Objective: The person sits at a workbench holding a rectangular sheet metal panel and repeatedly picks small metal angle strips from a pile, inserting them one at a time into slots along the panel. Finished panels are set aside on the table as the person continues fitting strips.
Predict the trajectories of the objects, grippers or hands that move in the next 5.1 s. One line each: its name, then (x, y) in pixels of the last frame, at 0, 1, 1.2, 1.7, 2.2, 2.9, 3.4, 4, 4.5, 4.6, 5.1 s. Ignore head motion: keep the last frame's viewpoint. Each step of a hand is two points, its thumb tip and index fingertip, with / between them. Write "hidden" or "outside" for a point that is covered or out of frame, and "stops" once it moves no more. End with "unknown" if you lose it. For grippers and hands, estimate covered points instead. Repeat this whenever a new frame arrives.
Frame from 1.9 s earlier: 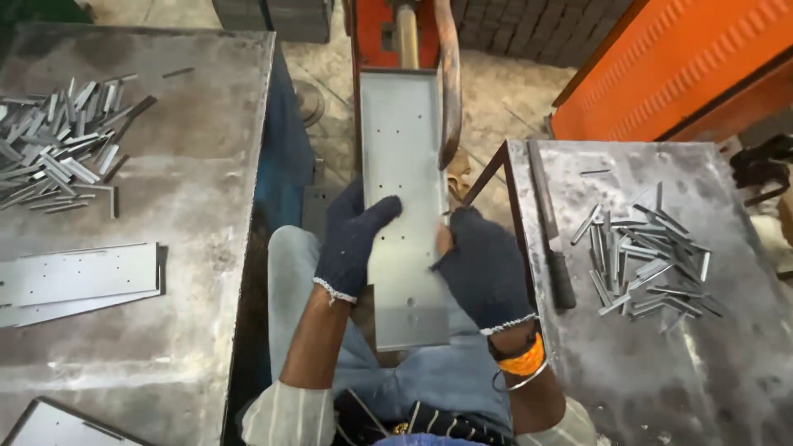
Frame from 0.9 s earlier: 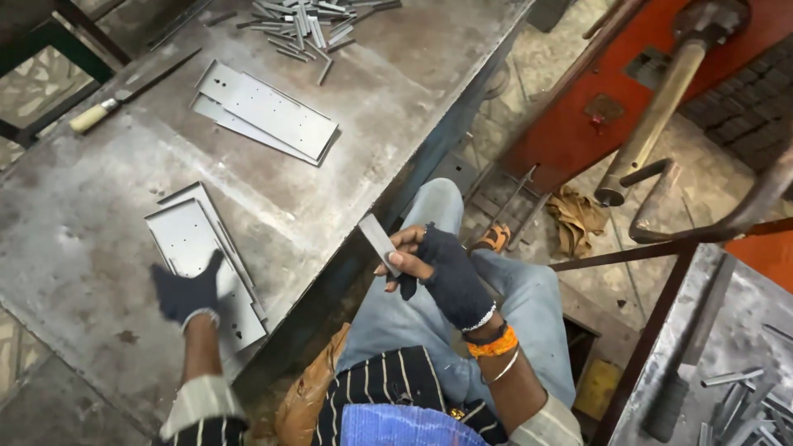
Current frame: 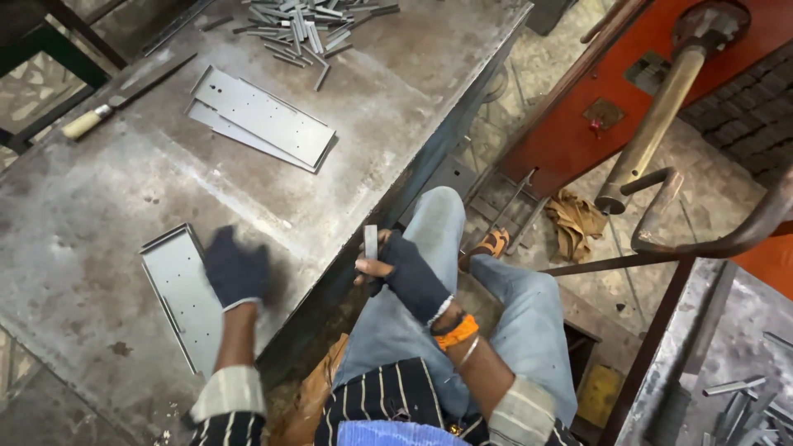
grey perforated sheet metal panel: (264, 115) (267, 95) (265, 97) (279, 140) (330, 169) (358, 164) (517, 288) (541, 316) (543, 298) stops
grey perforated sheet metal panel: (243, 135) (243, 135) (243, 135) (263, 163) (302, 174) (379, 195) stops
small flat metal bar: (370, 245) (382, 208) (387, 210) (401, 213) (424, 207) (509, 246) hidden hidden (600, 303) (598, 304) hidden
left hand: (264, 245)/(231, 227) (328, 173)/(304, 144) (324, 170)/(305, 146) (356, 169)/(348, 172) (370, 179)/(323, 120) (367, 140)/(352, 140) (548, 264)/(551, 257) (578, 287)/(574, 283) (572, 293)/(571, 292) (561, 292)/(563, 290) (555, 288)/(554, 285)
right hand: (360, 260)/(364, 246) (373, 217)/(374, 212) (380, 219)/(380, 216) (393, 221)/(394, 216) (416, 215)/(416, 212) (499, 254)/(503, 253) (635, 353)/(635, 375) (708, 417)/(716, 433) (594, 303)/(610, 313) (585, 306)/(604, 301) (573, 312)/(583, 301)

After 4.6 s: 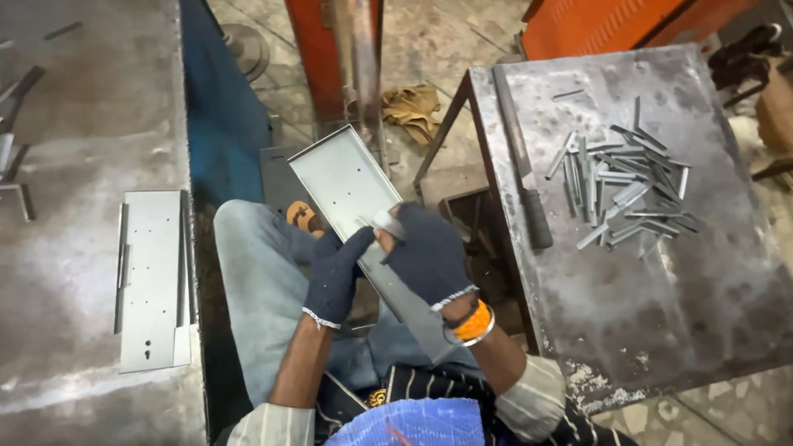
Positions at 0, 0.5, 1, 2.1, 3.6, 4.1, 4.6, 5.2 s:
grey perforated sheet metal panel: (372, 242) (354, 252) (357, 247) (352, 207) (354, 180) (244, 275) outside outside
grey perforated sheet metal panel: (151, 280) (151, 280) (151, 280) (151, 280) (151, 280) (151, 280) (151, 280) (135, 279)
small flat metal bar: (388, 224) hidden hidden hidden hidden hidden (169, 350) (186, 297)
small metal angle strip: (369, 224) (360, 236) (382, 211) (391, 154) (401, 163) hidden hidden hidden
left hand: (364, 234)/(372, 227) (352, 238)/(358, 232) (353, 239)/(350, 225) (345, 184)/(346, 165) (345, 161)/(349, 139) (255, 249)/(249, 227) outside (130, 275)/(95, 276)
right hand: (380, 235)/(392, 218) (368, 252)/(368, 236) (390, 231)/(400, 232) (389, 180)/(405, 186) (407, 215)/(406, 176) (295, 236)/(317, 241) (177, 350)/(184, 349) (197, 305)/(198, 293)

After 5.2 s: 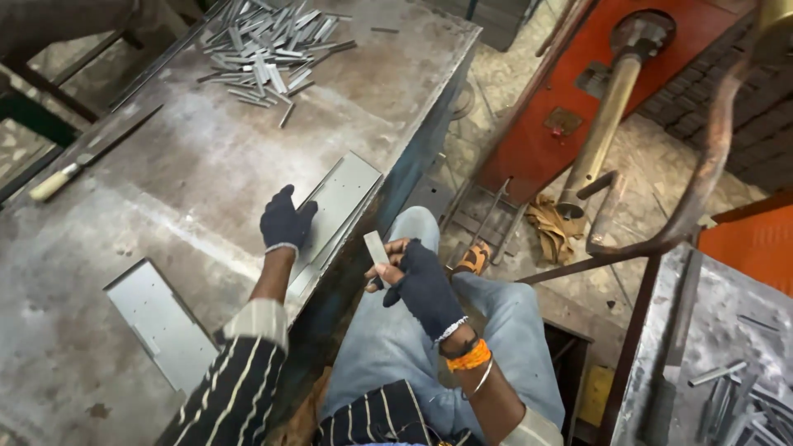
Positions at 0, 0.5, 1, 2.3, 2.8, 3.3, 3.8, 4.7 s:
grey perforated sheet metal panel: (326, 211) (337, 197) (472, 289) (512, 288) (520, 284) (528, 285) (556, 279) (592, 290)
small flat metal bar: (377, 251) (428, 252) hidden (544, 302) (531, 289) (569, 280) hidden hidden
small metal angle strip: hidden hidden hidden hidden hidden (555, 270) (592, 266) (630, 261)
left hand: (313, 203)/(291, 188) (316, 190)/(310, 188) (466, 262)/(467, 250) (504, 285)/(503, 275) (509, 288)/(507, 280) (513, 278)/(509, 265) (544, 286)/(538, 263) (574, 268)/(572, 254)
right hand: (383, 263)/(382, 254) (431, 262)/(428, 249) (534, 294)/(531, 302) (532, 305)/(548, 299) (532, 301)/(536, 289) (558, 284)/(578, 270) (588, 287)/(604, 265) (625, 273)/(631, 288)

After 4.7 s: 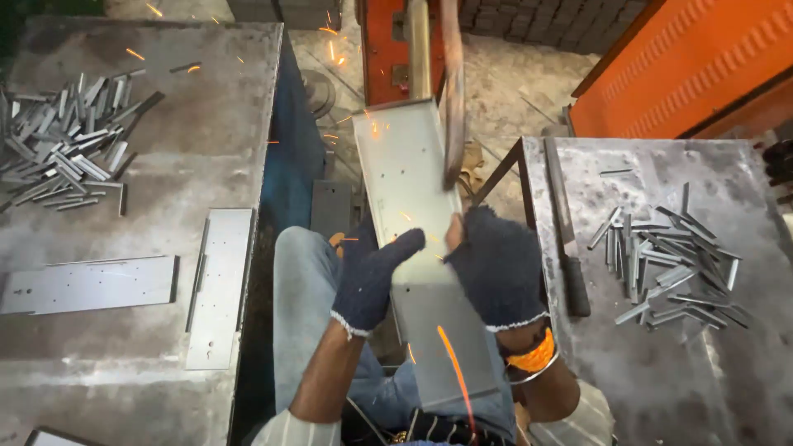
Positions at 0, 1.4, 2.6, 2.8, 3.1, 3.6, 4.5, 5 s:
grey perforated sheet metal panel: (424, 254) (401, 213) outside outside outside outside hidden hidden
grey perforated sheet metal panel: (219, 289) (219, 289) (219, 289) (219, 289) (223, 273) (213, 296) (361, 290) (411, 291)
small flat metal bar: hidden hidden (153, 400) (184, 361) (238, 323) (262, 309) (477, 258) (556, 240)
left hand: (414, 235)/(412, 221) (390, 207)/(390, 183) outside (164, 346)/(131, 341) (207, 284)/(188, 290) (182, 306)/(164, 306) (355, 268)/(357, 255) (411, 262)/(411, 255)
right hand: (451, 221)/(464, 230) (441, 224)/(457, 236) (175, 400)/(177, 393) (200, 373)/(197, 360) (242, 342)/(250, 326) (270, 325)/(272, 315) (406, 279)/(409, 280) (568, 249)/(584, 260)

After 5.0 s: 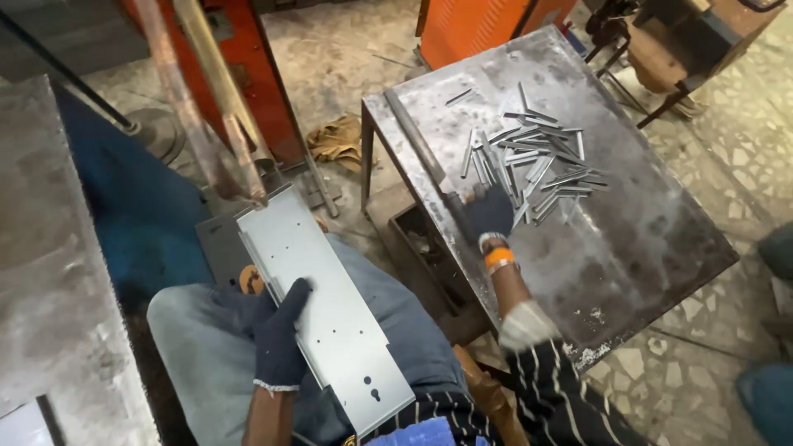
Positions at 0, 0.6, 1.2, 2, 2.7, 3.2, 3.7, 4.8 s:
grey perforated sheet metal panel: (322, 310) (313, 309) (309, 314) (290, 293) (262, 279) (252, 272) (236, 287) (266, 256)
small flat metal bar: (450, 188) (452, 190) (451, 188) (275, 282) hidden hidden hidden hidden
small metal angle strip: hidden hidden (486, 181) (262, 292) (260, 242) (245, 233) (230, 252) (269, 208)
left hand: (301, 286)/(302, 277) (294, 291)/(292, 280) (287, 297)/(284, 285) (272, 299)/(265, 284) (241, 281)/(232, 267) (233, 279)/(218, 259) (216, 299)/(205, 281) (233, 246)/(225, 224)
right hand: (463, 193)/(482, 197) (465, 194)/(479, 192) (490, 197)/(497, 195) (286, 287)/(284, 275) (273, 257)/(278, 245) (262, 251)/(270, 249) (247, 269)/(258, 265) (274, 235)/(293, 238)

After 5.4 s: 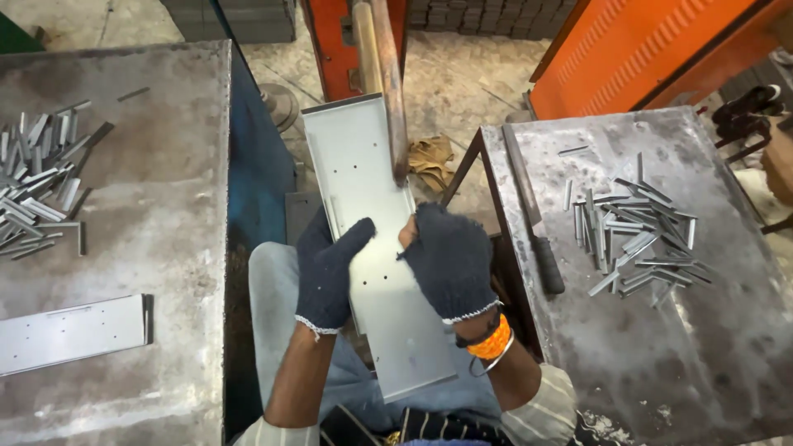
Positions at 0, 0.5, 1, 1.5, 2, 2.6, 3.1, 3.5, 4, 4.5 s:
grey perforated sheet metal panel: (378, 248) (368, 214) (361, 207) (373, 228) (280, 293) (142, 427) outside outside stops
grey perforated sheet metal panel: (72, 329) (72, 329) (72, 329) (72, 329) (72, 329) (72, 329) (72, 329) (72, 329) (165, 312) (202, 345)
grey perforated sheet metal panel: (67, 334) (67, 334) (67, 334) (67, 334) (67, 334) (67, 334) (67, 334) (48, 330) (151, 308) (190, 347)
small flat metal bar: hidden hidden hidden hidden hidden (206, 352) (203, 413) (224, 373) (248, 349) (258, 335)
left hand: (367, 226)/(364, 201) (358, 188)/(356, 167) (354, 181)/(350, 158) (366, 205)/(367, 188) (279, 255)/(274, 236) (138, 404)/(133, 402) outside (167, 333)/(147, 331) (181, 299)/(109, 268) (213, 322)/(156, 335)
right hand: (402, 228)/(416, 235) (409, 222)/(421, 218) (406, 237)/(417, 231) (421, 263)/(425, 251) (314, 256)/(346, 259) (212, 358)/(216, 352) (207, 417)/(211, 410) (230, 377)/(233, 373) (255, 355)/(257, 354) (266, 342)/(267, 339)

